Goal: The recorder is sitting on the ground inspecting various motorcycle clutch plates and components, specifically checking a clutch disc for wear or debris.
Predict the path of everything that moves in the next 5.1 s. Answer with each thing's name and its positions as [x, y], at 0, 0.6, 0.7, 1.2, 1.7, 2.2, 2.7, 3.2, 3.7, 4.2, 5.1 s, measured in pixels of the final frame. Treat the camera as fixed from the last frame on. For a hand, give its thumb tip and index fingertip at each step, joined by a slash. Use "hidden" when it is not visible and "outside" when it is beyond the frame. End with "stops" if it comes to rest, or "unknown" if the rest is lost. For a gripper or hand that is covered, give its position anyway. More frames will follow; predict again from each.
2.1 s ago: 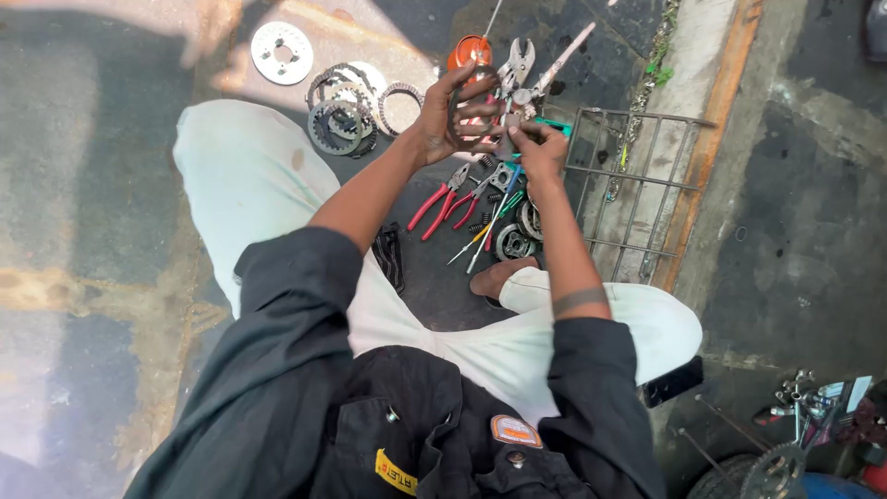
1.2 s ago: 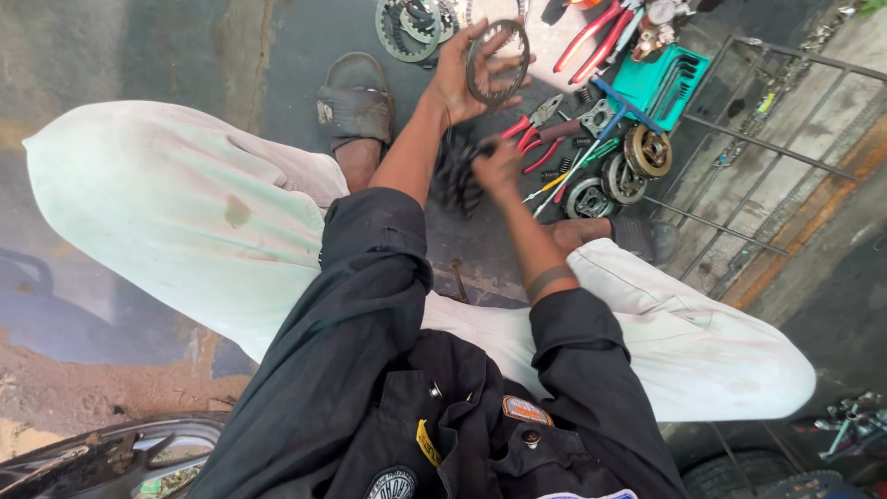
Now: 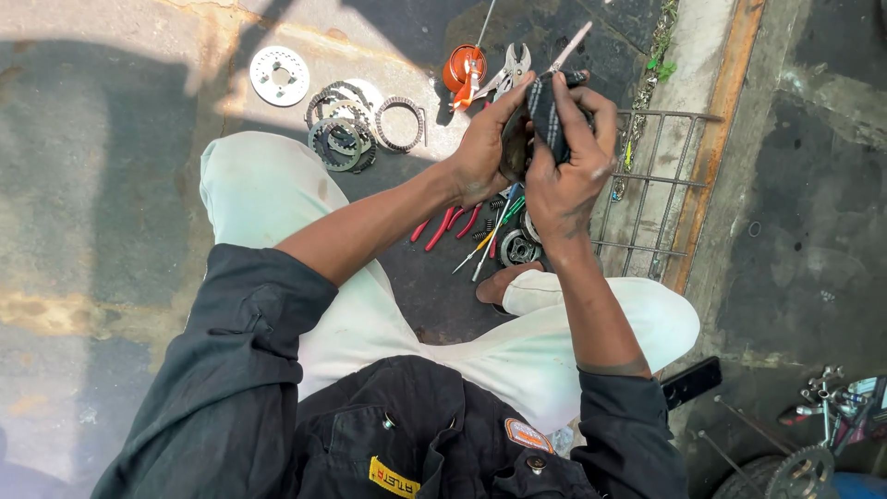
toothed steel clutch plate: [518, 132] [516, 87] [515, 96] [515, 133] [500, 99] [520, 115] [686, 92] [508, 110] [523, 137] [530, 123] [504, 160]
dark striped rag: [550, 118] [558, 138] [590, 138] [558, 147] [516, 162] [505, 199] [583, 174] [487, 208] [531, 173] [509, 176] [544, 162]
left hand: [525, 77]/[560, 102] [492, 25]/[559, 24] [485, 33]/[558, 38] [515, 82]/[552, 122] [479, 57]/[535, 57] [500, 65]/[563, 74] [541, 177]/[502, 153] [487, 60]/[535, 49] [534, 101]/[563, 116] [534, 96]/[574, 95] [534, 101]/[561, 146]
right hand: [547, 130]/[559, 78] [549, 158]/[523, 142] [587, 146]/[567, 128] [565, 140]/[551, 107] [526, 163]/[527, 119] [540, 151]/[541, 143] [658, 131]/[667, 139] [507, 177]/[523, 141] [553, 135]/[570, 106] [517, 157]/[504, 124] [543, 159]/[533, 133]

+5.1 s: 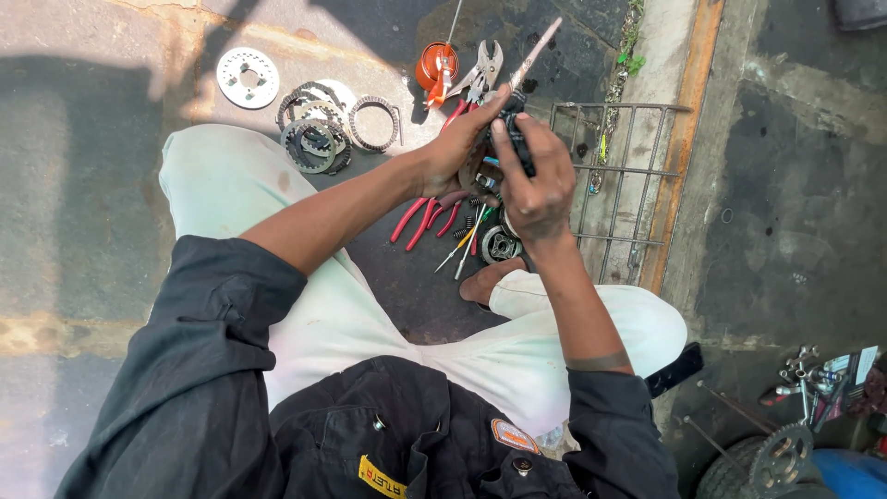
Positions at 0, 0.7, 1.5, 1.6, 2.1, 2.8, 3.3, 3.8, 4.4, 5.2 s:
toothed steel clutch plate: [480, 150] [496, 118] [493, 104] [493, 117] [429, 136] [507, 123] [493, 236] [477, 255] [457, 222] [461, 215]
dark striped rag: [510, 141] [503, 165] [434, 193] [430, 201] [446, 229] [469, 231] [501, 279] [456, 292] [452, 285] [452, 285]
black clutch friction ring: [373, 123] [373, 123] [373, 123] [373, 123] [373, 123] [373, 123] [373, 123] [373, 123] [373, 123] [454, 154]
left hand: [504, 87]/[536, 131] [484, 88]/[525, 76] [455, 64]/[514, 38] [459, 64]/[518, 45] [446, 67]/[510, 57] [460, 96]/[498, 91] [459, 184]/[494, 185] [468, 240]/[465, 228] [442, 229]/[436, 216] [455, 238]/[446, 219]
right hand: [519, 146]/[506, 120] [529, 142]/[523, 101] [466, 175]/[470, 144] [467, 177]/[470, 148] [478, 193]/[477, 166] [468, 211]/[471, 189] [542, 253]/[537, 255] [498, 267]/[494, 264] [471, 240]/[479, 239] [458, 200]/[458, 177]

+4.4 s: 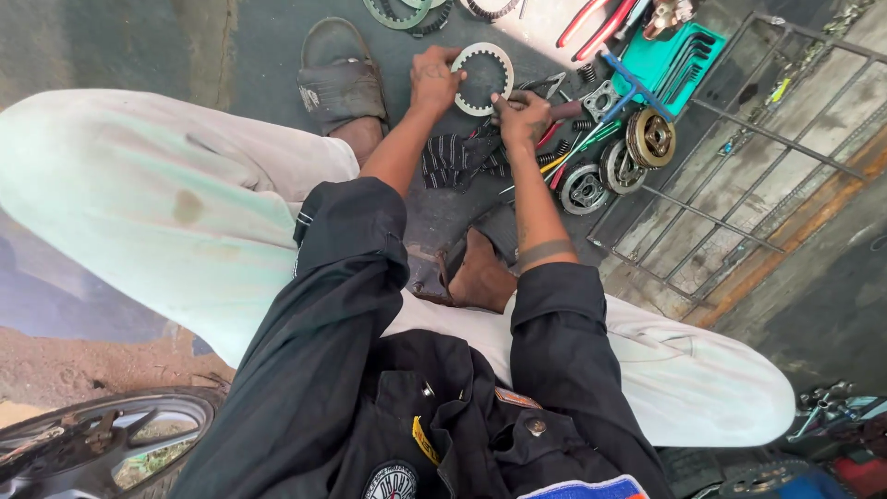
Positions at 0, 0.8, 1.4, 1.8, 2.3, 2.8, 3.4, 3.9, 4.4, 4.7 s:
toothed steel clutch plate: [481, 79] [488, 74] [477, 75] [467, 67] hidden hidden outside stops
dark striped rag: [460, 158] [460, 158] [460, 158] [460, 158] [460, 158] [460, 158] [460, 158] [546, 139] [635, 199] [703, 244]
black clutch friction ring: [489, 4] outside outside outside outside outside outside outside hidden outside
left hand: [464, 70]/[462, 48] [477, 87]/[473, 58] [459, 89]/[481, 67] [469, 84]/[485, 65] outside unknown
right hand: [496, 94]/[505, 95] [496, 36]/outside [508, 13]/[517, 11] outside outside outside [500, 46]/[537, 38] [599, 77]/[599, 25] unknown

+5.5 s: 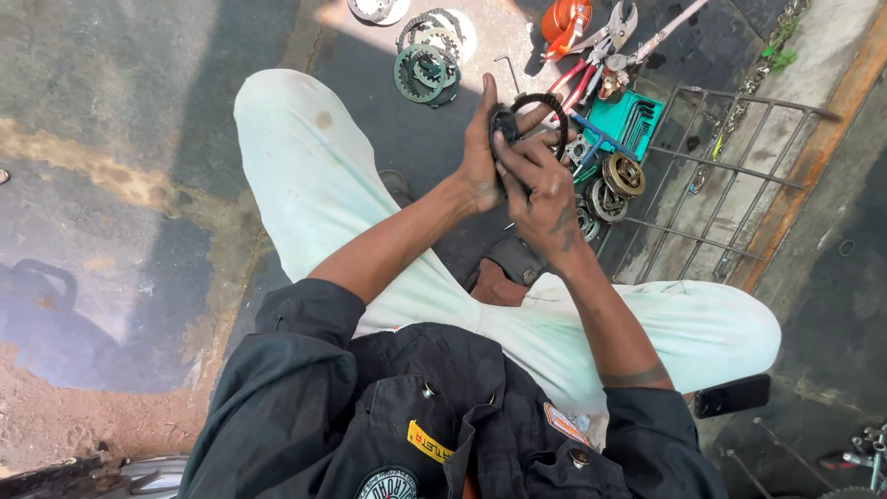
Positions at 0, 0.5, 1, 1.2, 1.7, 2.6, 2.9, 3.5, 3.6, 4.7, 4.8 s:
dark striped rag: [504, 136] [530, 174] [539, 165] [569, 171] [594, 172] [534, 152] [535, 137] [504, 149] [484, 170] [431, 150] [431, 150]
black clutch friction ring: [535, 130] [532, 146] [529, 114] [550, 113] [524, 112] [512, 126] [505, 113] [530, 131] [506, 117] [508, 157] [513, 163]
left hand: [480, 80]/[563, 105] [498, 100]/[548, 126] [524, 120]/[528, 116] [534, 151]/[539, 148] [501, 148]/[485, 148] [506, 117]/[537, 66] [478, 78]/[530, 52] [483, 100]/[553, 100] [459, 74]/[532, 70] [523, 130]/[524, 142] [530, 135]/[530, 147]
right hand: [504, 169]/[493, 135] [537, 162]/[533, 140] [553, 139]/[566, 134] [604, 135]/[606, 131] [650, 137]/[654, 132] [555, 134]/[556, 109] [539, 142]/[545, 116] [500, 155]/[499, 138] [492, 178]/[478, 152] [542, 192]/[542, 184] [549, 191]/[550, 188]

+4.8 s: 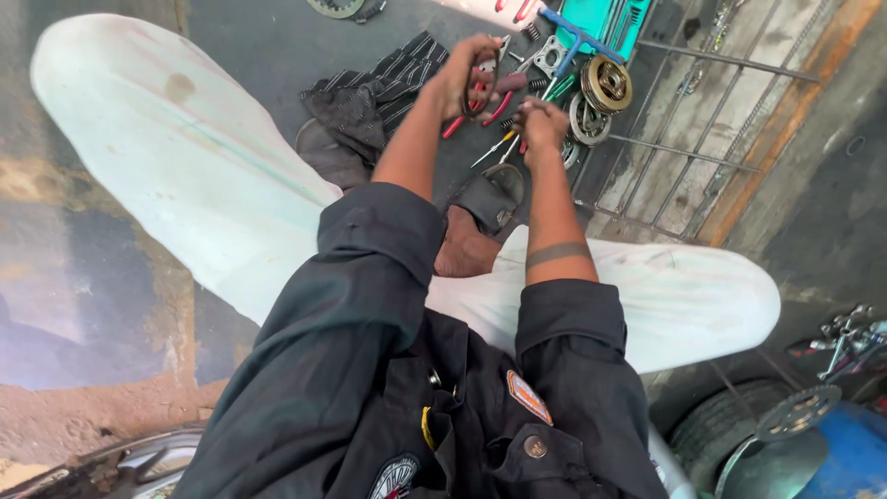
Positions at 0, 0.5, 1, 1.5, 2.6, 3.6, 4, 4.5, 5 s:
black clutch friction ring: [480, 80] [484, 98] [507, 23] [540, 54] [513, 90] [508, 74] [491, 65] [498, 71] [485, 63]
small piece of sandpaper: [511, 82] [505, 80] outside [640, 103] [513, 113] [454, 104] [445, 118] [445, 126] [452, 122]
left hand: [496, 42]/[499, 54] [499, 63]/[492, 86] outside outside [467, 30]/[546, 24] [460, 22]/outside [414, 11]/outside [424, 10]/outside [400, 4]/outside
right hand: [528, 101]/[529, 94] [500, 95]/[511, 63] [545, 1]/outside [634, 100]/[677, 75] [521, 97]/[520, 62] [464, 110]/[478, 96] [458, 123]/[470, 107] [459, 129]/[472, 113] [471, 120]/[484, 112]

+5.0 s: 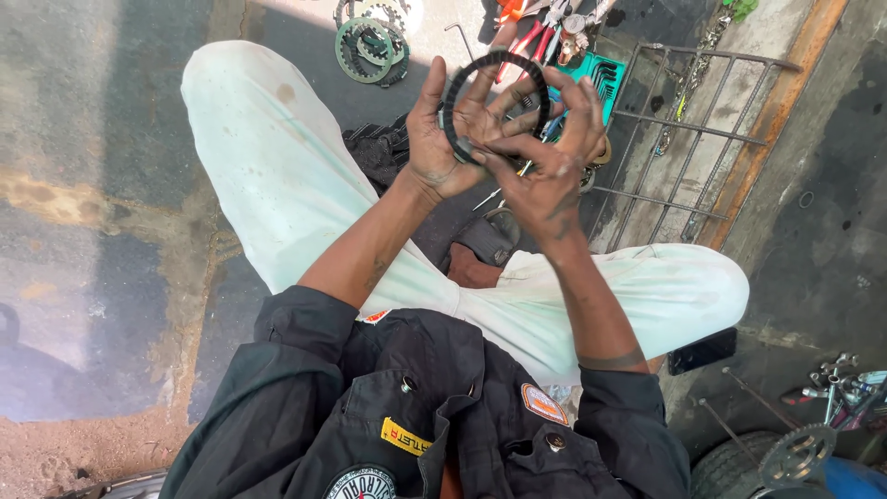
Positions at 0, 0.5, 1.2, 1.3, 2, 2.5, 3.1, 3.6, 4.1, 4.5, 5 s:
black clutch friction ring: [495, 107] [490, 98] [499, 110] [497, 108] [509, 117] [511, 109] [506, 114] [506, 107] [518, 117] [510, 112] [500, 106]
small piece of sandpaper: [467, 150] [487, 154] [480, 161] [494, 161] [486, 126] [505, 128] [473, 141] [479, 150] [469, 139] [465, 142] [469, 148]
left hand: [430, 59]/[508, 35] [429, 59]/[498, 39] [446, 65]/[511, 58] [445, 63]/[505, 58] [467, 76]/[514, 40] [465, 73]/[532, 53] [464, 71]/[530, 48] [460, 69]/[526, 40] [473, 82]/[526, 79] [463, 75]/[528, 57] [452, 68]/[522, 35]
right hand: [480, 159]/[492, 152] [497, 159]/[513, 145] [489, 166]/[505, 145] [501, 166]/[517, 145] [488, 128]/[493, 127] [509, 130]/[517, 131] [477, 150]/[495, 143] [480, 156]/[499, 147] [475, 146]/[492, 134] [469, 152]/[485, 140] [468, 157]/[490, 147]

